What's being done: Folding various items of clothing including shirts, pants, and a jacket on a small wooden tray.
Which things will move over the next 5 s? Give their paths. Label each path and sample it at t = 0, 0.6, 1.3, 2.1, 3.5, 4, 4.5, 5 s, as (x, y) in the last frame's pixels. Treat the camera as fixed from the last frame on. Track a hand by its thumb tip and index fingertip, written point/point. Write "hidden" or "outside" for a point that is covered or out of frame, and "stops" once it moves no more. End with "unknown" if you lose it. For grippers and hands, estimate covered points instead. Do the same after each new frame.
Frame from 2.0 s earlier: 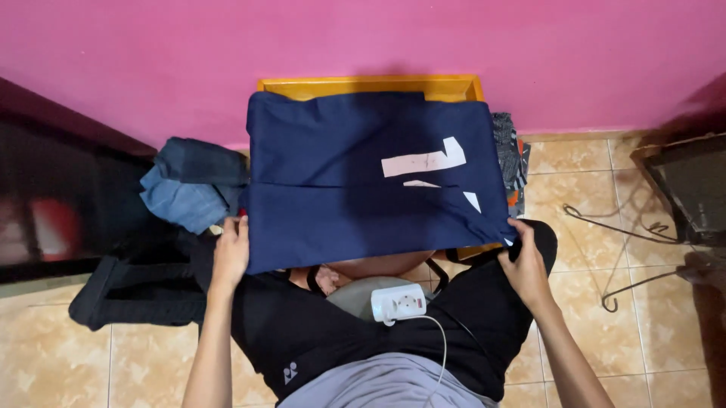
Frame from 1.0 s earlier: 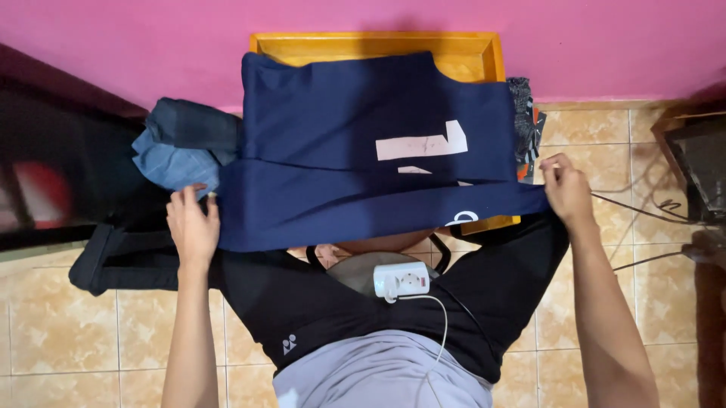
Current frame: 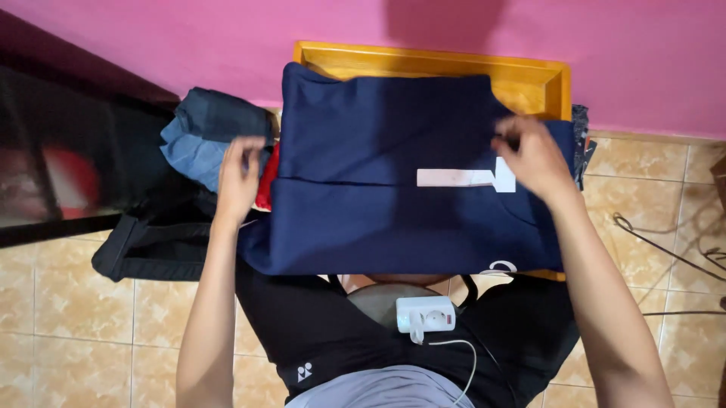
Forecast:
navy number 14 jersey: (414, 181) (415, 180) (419, 210) (414, 213) (424, 222) (408, 240) (446, 228) (446, 223)
left hand: (256, 151)/(264, 143) (275, 97)/(265, 88) (263, 221)/(259, 217) (261, 234)/(273, 223) (276, 203)/(281, 203) (253, 211)/(231, 190) (352, 242)/(339, 223) (326, 235)/(308, 228)
right hand: (494, 148)/(498, 132) (487, 93)/(491, 84) (556, 106)/(574, 144) (579, 150)/(572, 176) (589, 175)/(591, 169) (380, 215)/(365, 204) (374, 224)/(388, 200) (387, 228)/(406, 195)

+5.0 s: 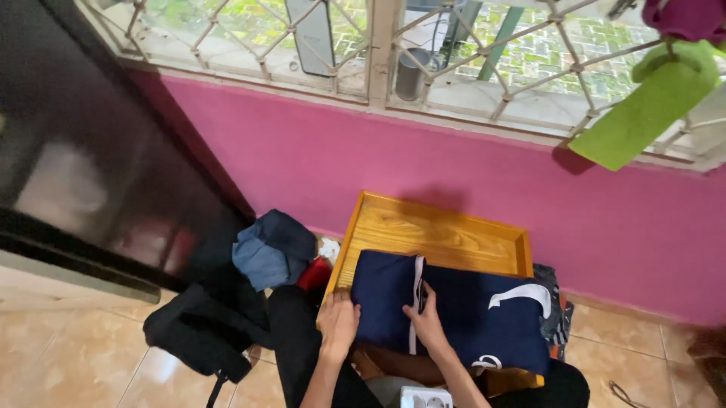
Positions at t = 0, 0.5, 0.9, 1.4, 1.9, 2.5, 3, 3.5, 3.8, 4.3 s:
navy number 14 jersey: (451, 314) (462, 314) (490, 317) (480, 315) (485, 315) (480, 313) (481, 311) (474, 303) (529, 311) (584, 271)
left hand: (360, 306)/(348, 298) (394, 297)/(385, 295) (488, 367)/(490, 352) (405, 327)/(398, 327) (430, 325)/(418, 312) (482, 346)/(480, 332) (453, 349)/(464, 332) (446, 344)/(457, 322) (428, 322)/(433, 308) (349, 290)/(351, 283)
right hand: (408, 304)/(423, 284) (418, 306)/(423, 296) (486, 320)/(469, 334) (460, 319)/(457, 319) (440, 356)/(461, 320) (471, 354)/(471, 352) (485, 347)/(506, 350) (494, 314)/(488, 323) (548, 315)/(555, 322) (570, 323)/(564, 288)

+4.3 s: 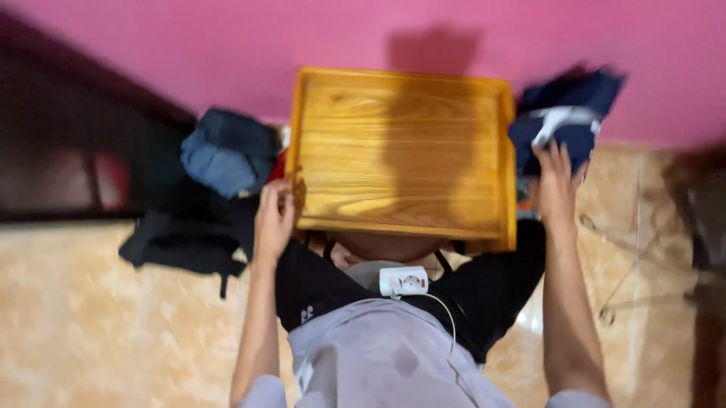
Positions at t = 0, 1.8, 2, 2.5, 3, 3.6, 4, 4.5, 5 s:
navy number 14 jersey: (564, 122) hidden hidden (533, 160) stops
dark denim jeans: (240, 134) (224, 153) (197, 182) (104, 199) (177, 203) (223, 215) (349, 164) (380, 205) (410, 192)
left hand: (289, 197)/(291, 188) (230, 169)/(229, 175) (167, 178)/(167, 175) (56, 226)/(72, 223) (148, 209)/(145, 207) (223, 232)/(213, 210) (289, 221)/(298, 230) (291, 212)/(304, 221) (286, 176)/(293, 181)
right hand: (540, 185)/(537, 148) (478, 191)/(492, 183) (471, 196)/(495, 191) (478, 200)/(500, 194) (303, 233)/(274, 288) (343, 163)/(319, 173) (427, 151)/(430, 142) (486, 209)/(482, 204) (496, 195)/(490, 188)

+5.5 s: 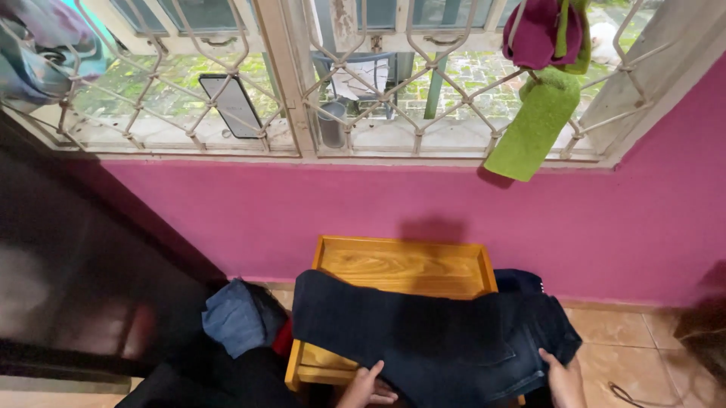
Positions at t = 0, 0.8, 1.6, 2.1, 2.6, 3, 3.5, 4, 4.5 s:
dark denim jeans: (431, 340) (397, 336) (394, 333) (369, 326) (362, 326) (376, 327) (398, 331) (408, 333) (371, 324)
left hand: (385, 361)/(392, 383) (434, 347)/(423, 324) (452, 390)/(452, 361) (420, 368)/(384, 362) (423, 380)/(398, 354) (408, 341)/(413, 337) (426, 325)/(410, 310) (442, 329)/(435, 305) (435, 392)/(405, 353)
right hand: (541, 349)/(553, 335) (451, 380)/(440, 352) (462, 349)/(498, 342) (376, 339)/(387, 308) (406, 312)/(414, 294) (409, 331)/(414, 313) (494, 357)/(490, 340) (487, 314)/(474, 294) (423, 312)/(417, 300)

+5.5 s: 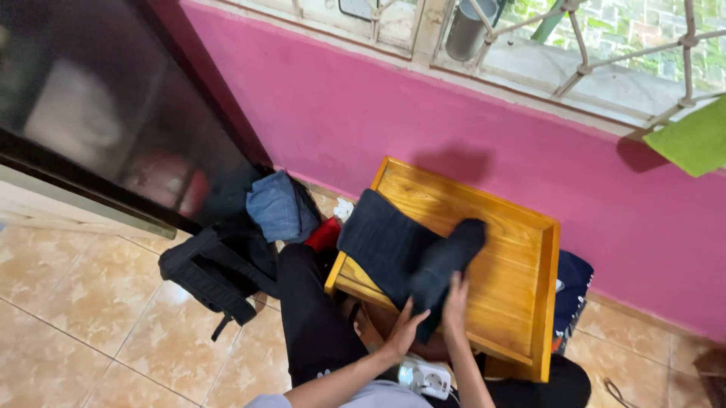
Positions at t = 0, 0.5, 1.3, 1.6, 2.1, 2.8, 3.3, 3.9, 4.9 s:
dark denim jeans: (411, 261) (408, 262) (451, 279) (426, 267) (408, 257) (446, 286) (449, 292) (426, 257) outside
left hand: (429, 310)/(419, 290) (417, 300)/(413, 290) (462, 344)/(455, 341) (410, 275)/(428, 280) (369, 286)/(385, 280) (442, 335)/(418, 325) (388, 275)/(364, 248) (407, 258)/(376, 240) (480, 278)/(484, 265)
right hand: (458, 274)/(466, 266) (427, 281)/(429, 278) (497, 309)/(522, 301) (438, 282)/(451, 259) (422, 289)/(437, 273) (491, 304)/(495, 311) (488, 300)/(508, 291) (410, 291)/(411, 276) (647, 346)/(629, 328)

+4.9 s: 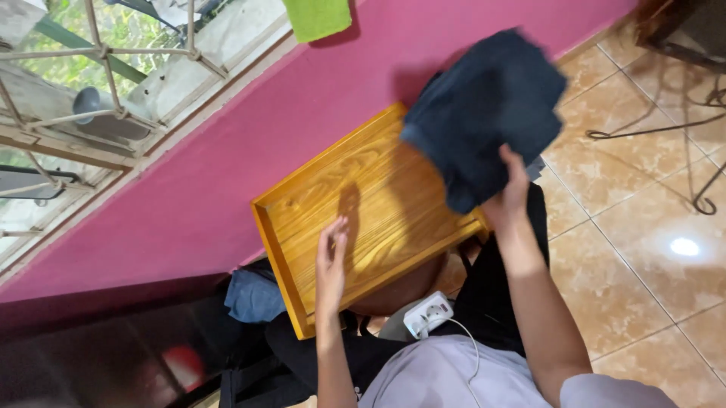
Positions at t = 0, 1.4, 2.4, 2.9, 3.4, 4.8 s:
dark denim jeans: (485, 116) hidden hidden hidden (535, 135) (535, 135)
red and black jacket: (303, 281) (303, 281) (309, 294) (238, 320) (256, 273) (372, 249)
left hand: (343, 235)/(342, 218) (277, 335)/(280, 332) (318, 307)/(310, 316) (228, 318)/(218, 309) (296, 294)/(284, 282) (273, 300)/(263, 299)
right hand: (499, 139)/(487, 132) (410, 220)/(432, 206) (432, 206)/(431, 195) (414, 208)/(435, 194) (336, 227)/(335, 215) (489, 171)/(478, 170)

